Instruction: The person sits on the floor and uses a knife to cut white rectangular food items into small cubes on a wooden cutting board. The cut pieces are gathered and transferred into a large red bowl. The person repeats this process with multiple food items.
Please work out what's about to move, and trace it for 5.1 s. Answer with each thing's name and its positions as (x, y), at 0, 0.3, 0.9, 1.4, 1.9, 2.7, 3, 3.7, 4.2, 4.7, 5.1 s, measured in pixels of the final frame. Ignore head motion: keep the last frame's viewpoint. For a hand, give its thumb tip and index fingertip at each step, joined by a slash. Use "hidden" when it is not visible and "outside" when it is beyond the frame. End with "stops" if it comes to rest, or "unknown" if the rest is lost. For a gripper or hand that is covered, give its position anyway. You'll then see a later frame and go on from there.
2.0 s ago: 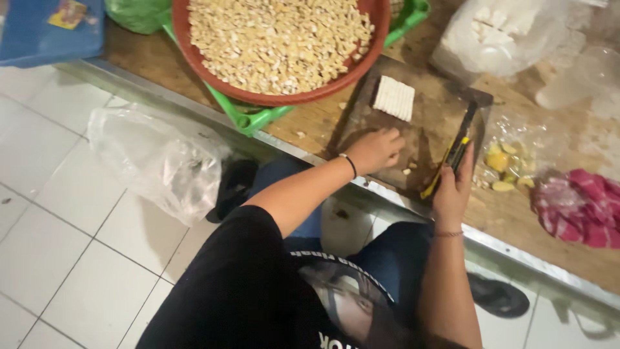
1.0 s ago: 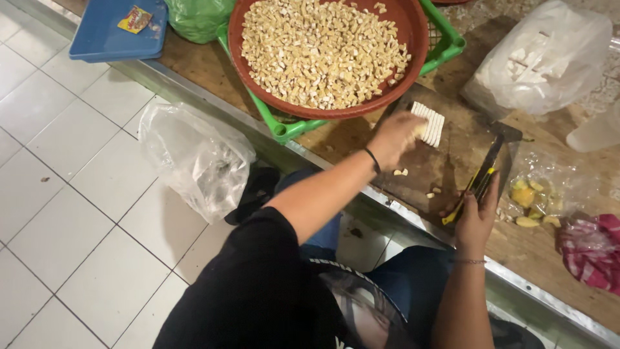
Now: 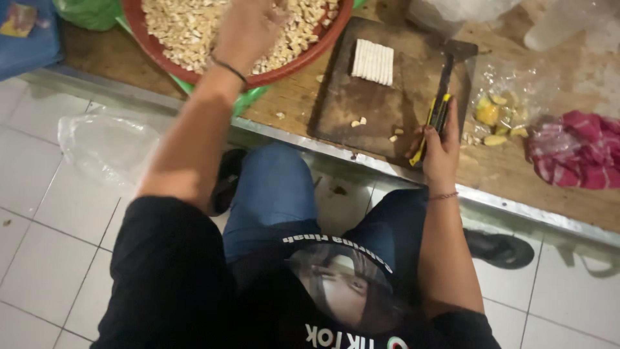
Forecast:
yellow and black utility knife: (437, 112) (435, 112) (430, 113) (430, 111) (431, 110) (429, 112) (432, 113) (391, 168) (379, 172) (379, 173) (384, 170)
few leftover tempeh cubes: (376, 129) (381, 129) (405, 130) (372, 83) hidden hidden hidden hidden hidden hidden hidden
pale tempeh strip: (357, 58) (357, 58) (357, 58) (357, 58) (357, 58) (350, 58) (350, 98) (359, 125) (358, 132) stops
left hand: (284, 18)/(276, 17) (361, 126)/(366, 116) (392, 140)/(398, 134) (360, 86)/(363, 77) (298, 51)/(295, 47) (346, 68)/(343, 73) (332, 102)/(331, 105) (369, 131)/(369, 124) (369, 141)/(366, 139) (369, 138)/(365, 137) (366, 139)/(365, 133)
right hand: (428, 130)/(455, 101) (424, 129)/(453, 97) (421, 131)/(447, 101) (421, 130)/(448, 99) (422, 131)/(448, 100) (419, 134)/(445, 102) (422, 133)/(449, 101) (391, 195)/(395, 162) (379, 202)/(385, 168) (380, 202)/(385, 169) (384, 199)/(390, 165)

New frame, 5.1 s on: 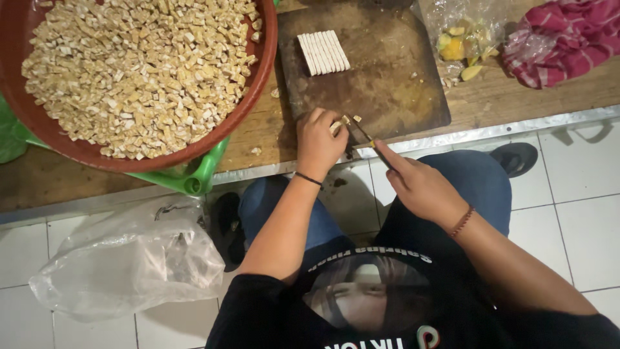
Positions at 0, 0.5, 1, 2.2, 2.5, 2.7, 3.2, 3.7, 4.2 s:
yellow and black utility knife: (376, 148) (368, 147) (378, 154) (363, 150) (375, 155) (374, 150) (359, 146) (374, 154) (356, 144)
right hand: (390, 175)/(380, 140) (380, 172)/(369, 138) (392, 179)/(382, 145) (375, 174)/(364, 141) (389, 180)/(378, 146) (385, 174)/(374, 139) (371, 169)/(359, 136) (387, 177)/(376, 145) (368, 167)/(356, 133)

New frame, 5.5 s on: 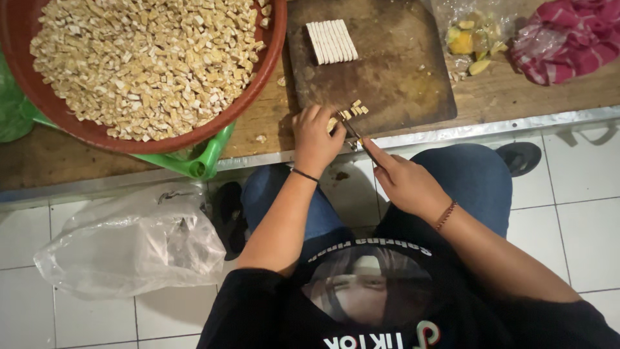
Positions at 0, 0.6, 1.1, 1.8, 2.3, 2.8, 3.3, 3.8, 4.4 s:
pale tempeh strip: (330, 124) (331, 120) (329, 122) (330, 118) (328, 120) (328, 116) (324, 110) stops
left hand: (340, 124)/(337, 110) (338, 121)/(334, 114) (339, 121)/(334, 112) (339, 122)/(333, 106) (337, 120)/(331, 113) (336, 115)/(330, 109) (329, 113)/(322, 100) (329, 113)/(326, 107) (329, 113)/(324, 108)

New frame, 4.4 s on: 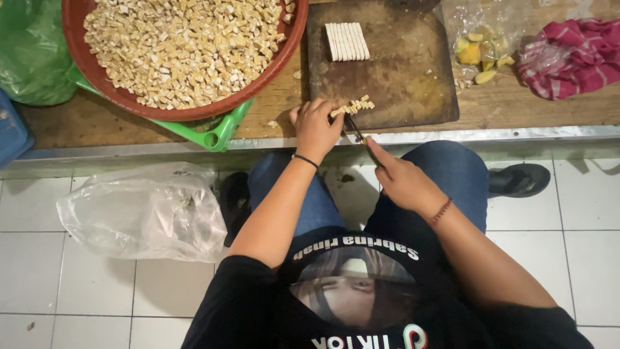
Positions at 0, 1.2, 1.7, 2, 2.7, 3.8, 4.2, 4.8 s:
yellow and black utility knife: (368, 145) (356, 135) (372, 143) (358, 137) (362, 143) (353, 132) stops
right hand: (377, 169)/(368, 135) (366, 156)/(357, 125) (384, 168)/(375, 134) (370, 161)/(360, 128) (374, 170)/(364, 137) (365, 154)/(354, 121) (363, 160)/(353, 128) (368, 159)/(358, 125)

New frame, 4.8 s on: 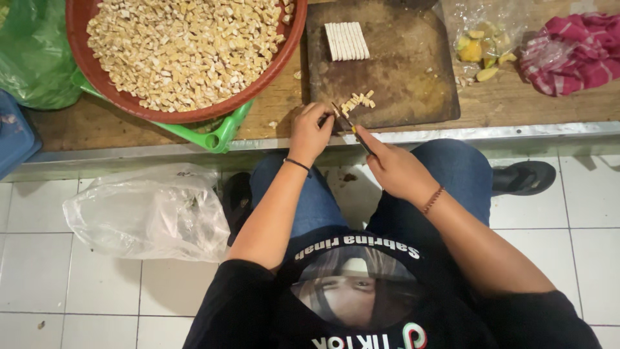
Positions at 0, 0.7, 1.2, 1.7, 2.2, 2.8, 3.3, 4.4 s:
yellow and black utility knife: (357, 135) (361, 145) (378, 131) (397, 125) (403, 116) (401, 115) (406, 115) (398, 120)
small pile of tempeh cubes: (358, 102) (358, 102) (351, 104) (364, 94) (354, 65) (161, 9) hidden hidden
left hand: (331, 116)/(330, 113) (332, 117)/(328, 115) (356, 125)/(346, 94) (371, 97)/(364, 88) (365, 58)/(360, 62) (173, 1)/(169, 16) unknown
right hand: (370, 158)/(359, 124) (369, 164)/(358, 132) (389, 158)/(382, 124) (405, 147)/(403, 113) (412, 139)/(413, 103) (408, 135)/(410, 102) (410, 138)/(414, 101) (401, 144)/(405, 109)

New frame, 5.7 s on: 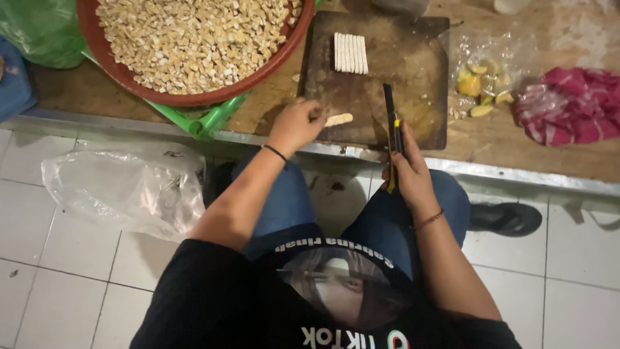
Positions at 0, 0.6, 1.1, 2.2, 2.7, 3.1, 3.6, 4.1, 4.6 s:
yellow and black utility knife: (394, 135) (368, 152) (367, 149) (367, 145) (371, 145) (363, 138) (375, 149) (364, 150) (366, 144)
left hand: (325, 120)/(323, 112) (350, 124)/(349, 119) (353, 126)/(352, 121) (353, 122)/(351, 117) (351, 120)/(350, 113) stops
right hand: (393, 156)/(403, 124) (371, 179)/(372, 148) (371, 174)/(371, 142) (372, 168)/(371, 137) (377, 170)/(376, 136) (368, 159)/(367, 130) (380, 172)/(379, 140) (371, 172)/(368, 140) (373, 168)/(371, 137)

